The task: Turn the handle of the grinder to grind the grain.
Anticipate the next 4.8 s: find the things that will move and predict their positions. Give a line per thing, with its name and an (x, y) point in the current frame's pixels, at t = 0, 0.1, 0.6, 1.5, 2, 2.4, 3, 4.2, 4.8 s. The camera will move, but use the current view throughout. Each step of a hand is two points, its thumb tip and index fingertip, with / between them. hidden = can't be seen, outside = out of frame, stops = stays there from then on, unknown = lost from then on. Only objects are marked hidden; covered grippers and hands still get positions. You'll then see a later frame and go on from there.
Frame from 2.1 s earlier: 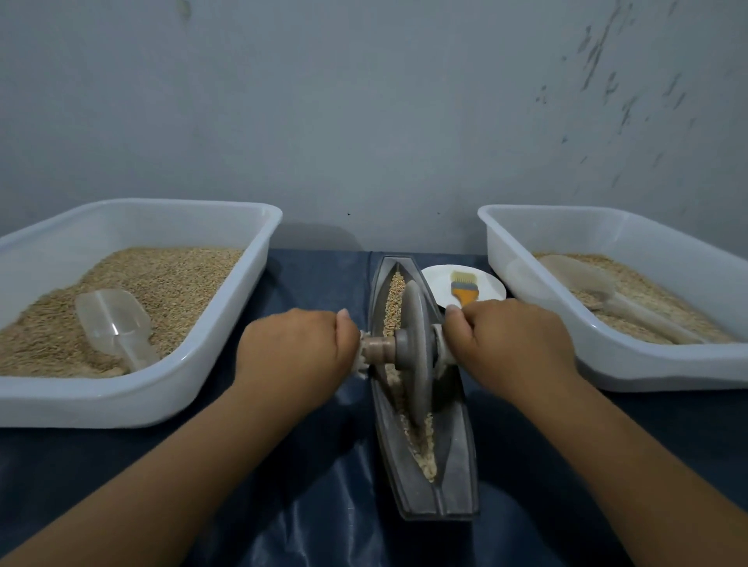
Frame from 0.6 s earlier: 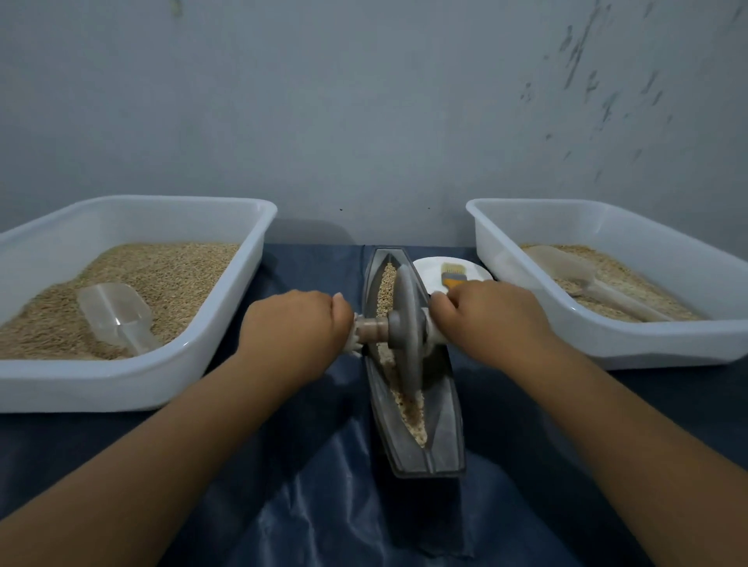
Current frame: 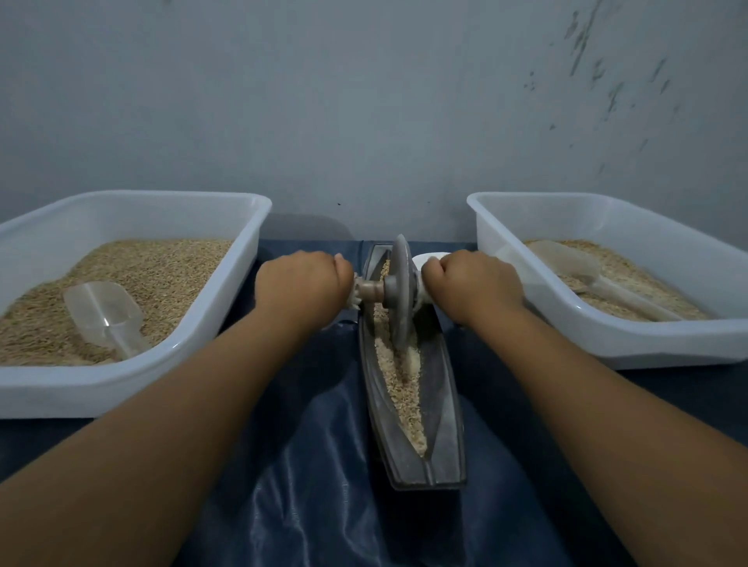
metal grinding wheel with wooden axle handles: (401, 292) (402, 293) (415, 351) (419, 354) (405, 298) (416, 356) (402, 320) (415, 346) (399, 269)
left hand: (317, 289)/(321, 267) (324, 286)/(328, 267) (328, 326)/(327, 312) (310, 340)/(327, 307) (318, 293)/(331, 258) (324, 331)/(311, 329) (328, 302)/(317, 306) (342, 302)/(315, 336) (331, 246)/(332, 238)
right hand: (438, 254)/(449, 292) (442, 257)/(451, 294) (452, 301)/(484, 349) (456, 303)/(490, 349) (442, 259)/(451, 298) (453, 307)/(490, 344) (436, 279)/(455, 318) (454, 305)/(478, 348) (433, 236)/(445, 273)

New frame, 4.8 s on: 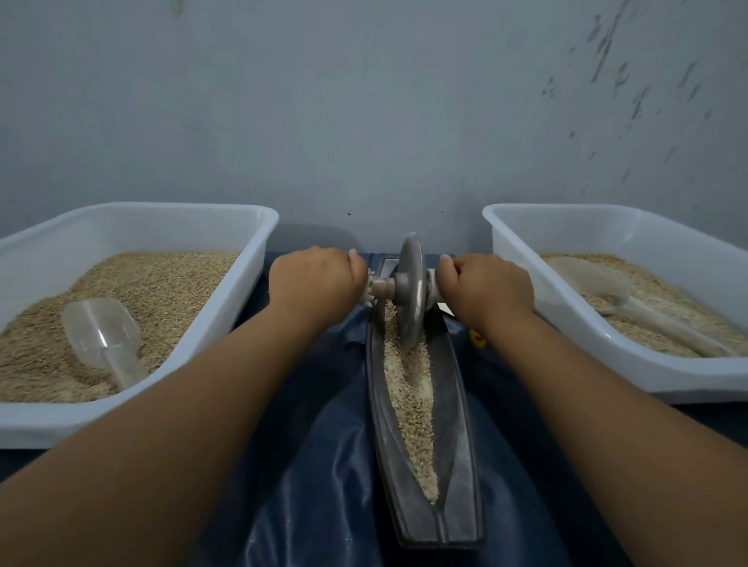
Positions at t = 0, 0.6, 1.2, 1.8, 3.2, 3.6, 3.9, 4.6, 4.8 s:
metal grinding wheel with wooden axle handles: (410, 289) (420, 363) (408, 309) (427, 381) (430, 396) (399, 323) (427, 398) (431, 376) (427, 393)
left hand: (338, 264)/(339, 254) (320, 352)/(325, 335) (319, 301)/(326, 281) (333, 351)/(333, 339) (341, 347)/(312, 386) (320, 322)/(320, 298) (339, 366)/(311, 392) (345, 348)/(334, 338) (335, 360)/(316, 372)
right hand: (447, 254)/(460, 293) (462, 319)/(484, 360) (448, 265)/(465, 306) (467, 333)/(492, 373) (475, 349)/(511, 398) (437, 273)/(458, 310) (472, 352)/(504, 399) (471, 339)/(500, 382) (477, 347)/(510, 396)

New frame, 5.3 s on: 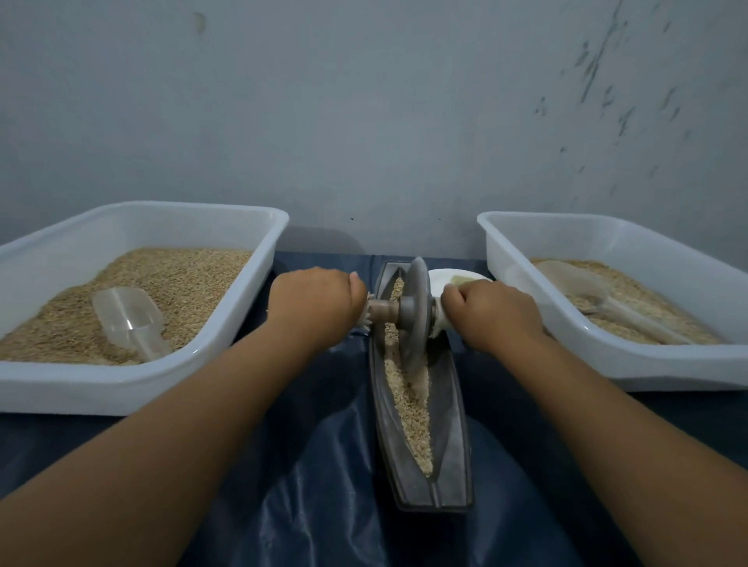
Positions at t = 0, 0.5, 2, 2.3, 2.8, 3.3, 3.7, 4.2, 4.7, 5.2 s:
metal grinding wheel with wooden axle handles: (415, 313) (419, 344) (429, 377) (413, 316) (416, 340) (409, 317) (418, 333) (411, 324) (426, 370) (412, 318)
left hand: (335, 299)/(344, 273) (332, 321)/(341, 292) (318, 372)/(328, 343) (325, 305)/(336, 268) (323, 338)/(332, 299) (320, 308)/(333, 269) (328, 318)/(340, 281) (317, 316)/(334, 270) (321, 354)/(329, 322) (320, 312)/(334, 269)
right hand: (455, 282)/(463, 317) (461, 304)/(475, 345) (475, 332)/(510, 380) (459, 281)/(473, 316) (460, 304)/(481, 346) (460, 280)/(473, 319) (468, 302)/(485, 343) (466, 285)/(472, 324) (480, 328)/(511, 378) (467, 286)/(472, 319)

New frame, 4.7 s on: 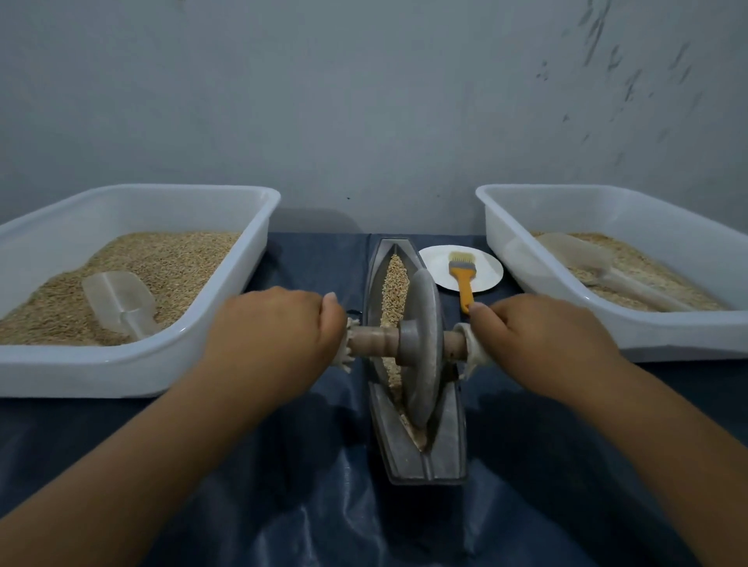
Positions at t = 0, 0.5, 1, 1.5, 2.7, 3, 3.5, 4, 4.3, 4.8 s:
metal grinding wheel with wooden axle handles: (421, 344) (407, 294) (411, 334) (415, 318) (404, 298) (407, 313) (404, 292) (419, 352) (408, 296) (421, 351)
left hand: (313, 331)/(320, 298) (314, 290)/(326, 246) (315, 314)/(313, 299) (313, 310)/(329, 266) (310, 294)/(316, 261) (306, 310)/(316, 269) (307, 291)/(318, 250) (310, 308)/(283, 355) (309, 291)/(322, 248) (280, 358)/(302, 311)
right hand: (475, 300)/(508, 350) (463, 259)/(469, 293) (466, 283)/(496, 329) (469, 281)/(481, 322) (462, 256)/(472, 295) (466, 271)/(479, 309) (460, 253)/(469, 293) (477, 299)/(518, 348) (461, 257)/(469, 298) (476, 301)/(521, 351)

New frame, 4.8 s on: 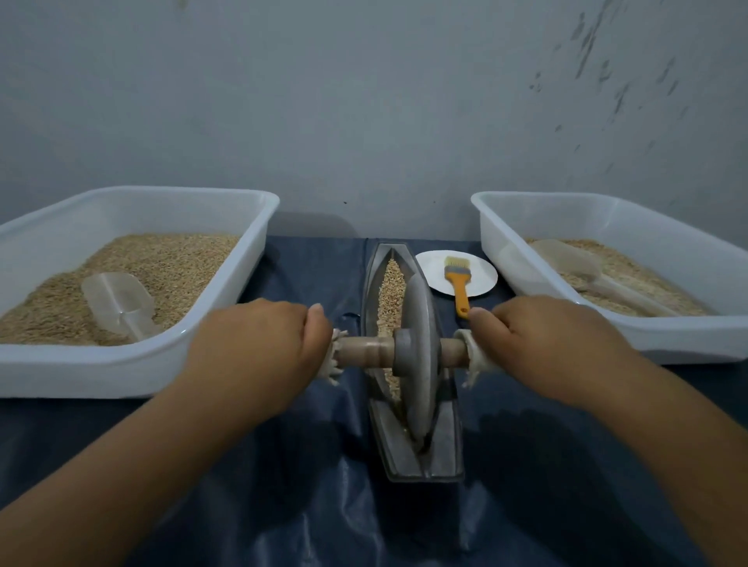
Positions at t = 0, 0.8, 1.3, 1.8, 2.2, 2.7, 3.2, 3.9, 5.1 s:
metal grinding wheel with wooden axle handles: (417, 353) (416, 353) (398, 287) (410, 333) (401, 291) (411, 321) (401, 289) (401, 271) (412, 330)
left hand: (280, 359)/(302, 313) (280, 373)/(302, 321) (317, 289)/(326, 261) (349, 293)/(325, 315) (324, 286)/(335, 259) (347, 283)/(328, 300) (328, 284)/(337, 254) (326, 257)/(336, 234) (325, 316)/(327, 304)
right hand: (471, 305)/(514, 353) (469, 304)/(510, 350) (447, 249)/(459, 285) (454, 287)/(480, 332) (446, 256)/(456, 289) (451, 279)/(472, 323) (447, 271)/(461, 281) (438, 236)/(453, 276) (456, 291)/(479, 331)

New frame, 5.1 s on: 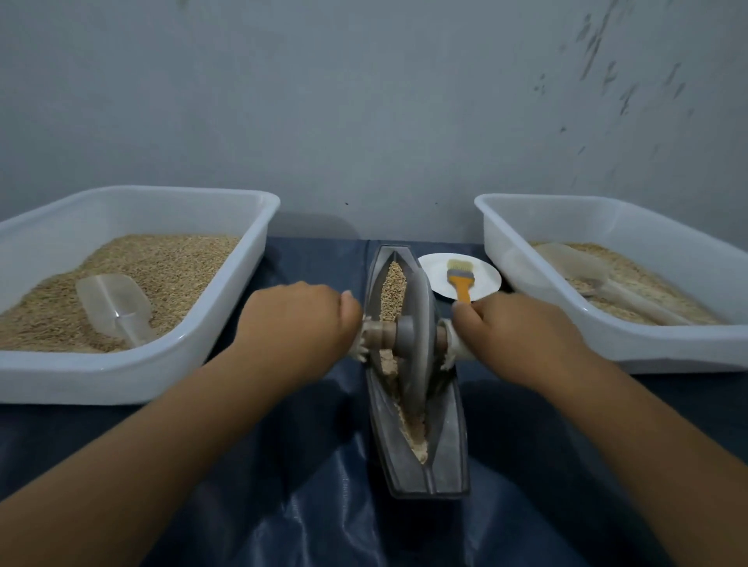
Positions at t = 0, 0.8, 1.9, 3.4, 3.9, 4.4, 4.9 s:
metal grinding wheel with wooden axle handles: (416, 337) (408, 345) (410, 326) (423, 361) (406, 306) (410, 326) (416, 348)
left hand: (327, 321)/(329, 308) (326, 325)/(315, 330) (328, 310)/(328, 294) (330, 338)/(329, 319) (321, 302)/(331, 270) (342, 294)/(321, 305) (316, 338)/(326, 309)
right hand: (461, 297)/(485, 338) (453, 297)/(483, 340) (459, 284)/(475, 324) (470, 316)/(504, 364) (451, 267)/(462, 305) (454, 282)/(467, 323) (458, 304)/(488, 350)

